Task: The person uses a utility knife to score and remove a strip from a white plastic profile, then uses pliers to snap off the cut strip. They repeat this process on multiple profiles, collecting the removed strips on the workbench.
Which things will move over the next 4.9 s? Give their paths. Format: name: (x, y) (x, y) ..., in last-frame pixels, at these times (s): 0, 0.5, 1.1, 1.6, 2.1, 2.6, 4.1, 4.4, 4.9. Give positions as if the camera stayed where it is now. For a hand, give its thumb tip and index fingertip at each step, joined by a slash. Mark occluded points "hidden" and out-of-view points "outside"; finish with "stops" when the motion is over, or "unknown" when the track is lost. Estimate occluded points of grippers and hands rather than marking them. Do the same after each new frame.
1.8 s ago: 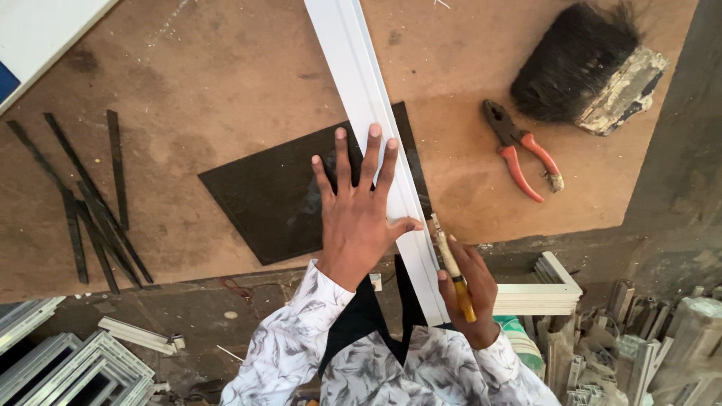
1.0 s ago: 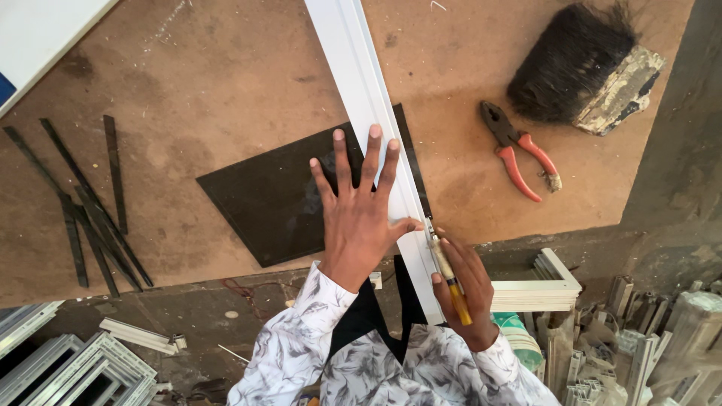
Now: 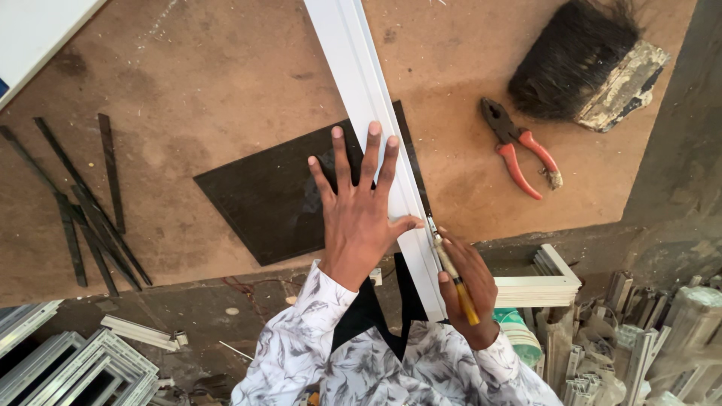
white plastic profile: hidden hidden (382, 145) (383, 146) (383, 146) (380, 147) (381, 143) (382, 145) (389, 167)
yellow-handled glass cutter: (451, 271) (450, 270) (447, 272) (447, 272) (446, 271) (429, 218) (425, 222) (437, 263) (491, 352)
right hand: (442, 268)/(446, 242) (440, 268)/(444, 240) (438, 269)/(442, 242) (437, 269)/(441, 242) (437, 269)/(441, 242) (419, 213)/(424, 183) (415, 212)/(415, 182) (430, 254)/(428, 227) (475, 335)/(474, 311)

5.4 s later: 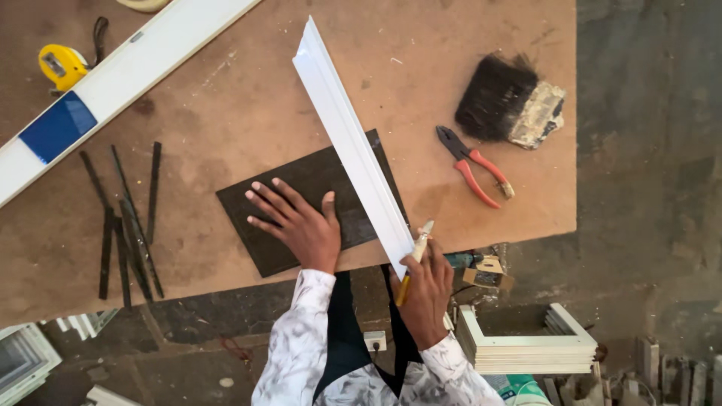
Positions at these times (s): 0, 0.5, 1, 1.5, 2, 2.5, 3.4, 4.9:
white plastic profile: (361, 164) (388, 171) (351, 160) stops
dark glass sheet: (314, 201) (334, 182) (317, 169) stops
yellow-handled glass cutter: (415, 259) (458, 271) (415, 259) (407, 261) stops
left hand: (332, 191)/(272, 180) (355, 190)/(339, 145) (340, 176)/(309, 129) (381, 216)/(338, 132) stops
right hand: (396, 274)/(406, 263) (433, 278)/(447, 273) (398, 269)/(403, 259) (390, 272)/(394, 258) (389, 277)/(396, 261) stops

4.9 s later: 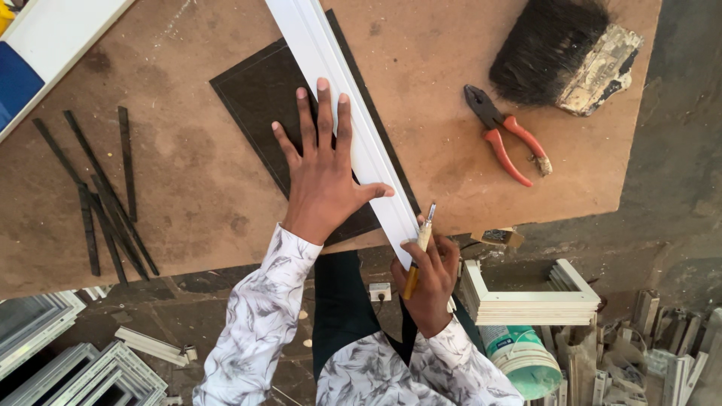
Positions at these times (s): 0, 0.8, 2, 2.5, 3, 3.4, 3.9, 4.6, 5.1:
white plastic profile: (359, 126) (354, 126) (357, 127) (356, 126) (364, 134) (369, 139) stops
yellow-handled glass cutter: (421, 247) (434, 247) (428, 247) (426, 246) (414, 131) (365, 82) (358, 72) (355, 68) (364, 95)
right hand: (400, 260)/(407, 244) (400, 258)/(417, 237) (400, 258)/(409, 240) (398, 259)/(408, 238) (399, 132)/(393, 100) (342, 79)/(337, 37) (331, 63)/(333, 24) (328, 58)/(328, 20) (340, 86)/(340, 45)

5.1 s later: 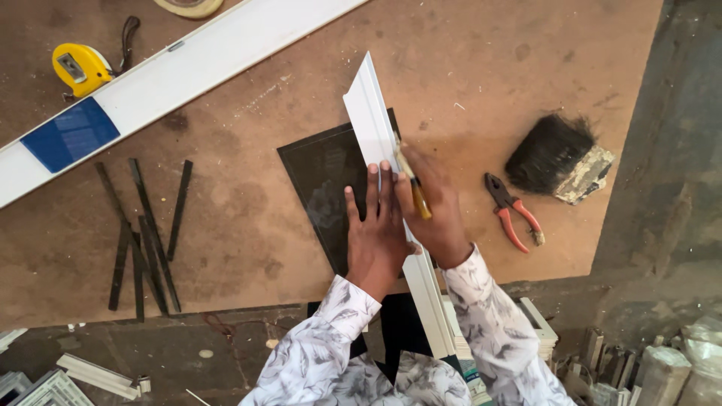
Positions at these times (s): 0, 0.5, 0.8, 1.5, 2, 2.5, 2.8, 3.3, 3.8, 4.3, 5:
white plastic profile: (400, 209) (396, 206) (391, 197) (384, 189) (380, 185) (379, 183) (400, 158) (455, 147) (520, 237) stops
dark glass sheet: (359, 197) (359, 197) (359, 197) (359, 197) (359, 197) (359, 197) (360, 197) (355, 204) (348, 233) (345, 232) (335, 232)
yellow-handled glass cutter: (412, 180) (430, 249) (438, 281) (445, 308) (444, 311) (541, 377) (437, 296) (462, 236) (414, 220) stops
red-handled pliers: (511, 210) (511, 210) (511, 210) (511, 210) (511, 210) (511, 210) (511, 210) (511, 210) (518, 208) (535, 209) (333, 336)
left hand: (418, 253)/(395, 176) (419, 248)/(392, 180) (423, 252)/(391, 177) (425, 256)/(390, 178) (423, 256)/(388, 179) (424, 258)/(392, 180) (441, 218)/(409, 159) (387, 218)/(347, 183) (378, 242)/(342, 207) (371, 252)/(361, 199) (346, 233)/(343, 205)
right hand: (401, 178)/(405, 149) (424, 249)/(425, 219) (435, 279)/(434, 248) (445, 309)/(443, 281) (446, 315)/(446, 286) (558, 385)/(535, 351) (420, 322)/(435, 314) (469, 250)/(460, 245) (507, 239)/(527, 213) (530, 222)/(534, 211) (325, 366)/(324, 332)

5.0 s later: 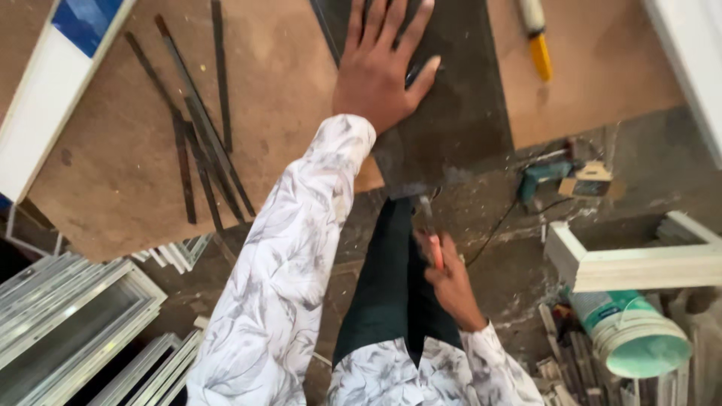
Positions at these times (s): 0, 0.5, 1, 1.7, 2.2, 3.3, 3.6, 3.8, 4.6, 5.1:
dark glass sheet: (417, 73) (426, 83) (426, 80) (417, 71) (425, 67) hidden hidden (356, 83) (392, 145) (396, 144)
red-handled pliers: (433, 239) (414, 233) (416, 234) (552, 157) (417, 283) (382, 277) (415, 277) (429, 287) (466, 261) (488, 220)
short dark glass strip: hidden hidden hidden (590, 70) (390, 223) (167, 139) stops
left hand: (433, 62)/(424, 5) (430, 61)/(419, 19) (430, 60)/(419, 14) (426, 62)/outside (429, 60)/(423, 1) unknown
right hand: (430, 275)/(422, 235) (412, 264)/(401, 224) (415, 258)/(402, 238) (545, 207)/(522, 180) (439, 297)/(412, 281) (401, 298)/(372, 284) (431, 311)/(405, 281) (439, 322)/(417, 293) (460, 287)/(451, 261) (481, 253)/(473, 223)

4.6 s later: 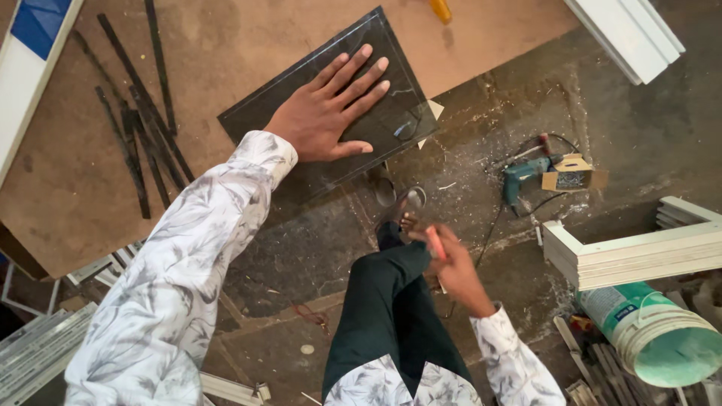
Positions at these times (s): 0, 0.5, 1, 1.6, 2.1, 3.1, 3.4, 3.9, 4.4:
dark glass sheet: (329, 113) (332, 110) (331, 109) (332, 110) (341, 108) (337, 99) (328, 102) (341, 64) (313, 88)
red-handled pliers: (432, 236) (442, 184) (442, 187) (442, 191) (409, 254) (362, 258) (350, 259) (452, 251) (374, 231)
long dark glass strip: hidden hidden hidden (358, 171) (308, 230) (61, 72) stops
left hand: (371, 152)/(386, 79) (370, 153)/(390, 82) (371, 152)/(390, 82) (372, 152)/(392, 82) (370, 154)/(389, 82) (368, 150)/(390, 76) (353, 153)/(392, 100) (337, 35)/outside (331, 93)/(316, 24)
right hand: (431, 266)/(417, 239) (443, 221)/(429, 190) (442, 224)/(423, 193) (444, 221)/(425, 204) (406, 276)/(396, 264) (233, 315)/(224, 297) (348, 292)/(332, 275) (444, 280)/(433, 254) (389, 269)/(362, 245)

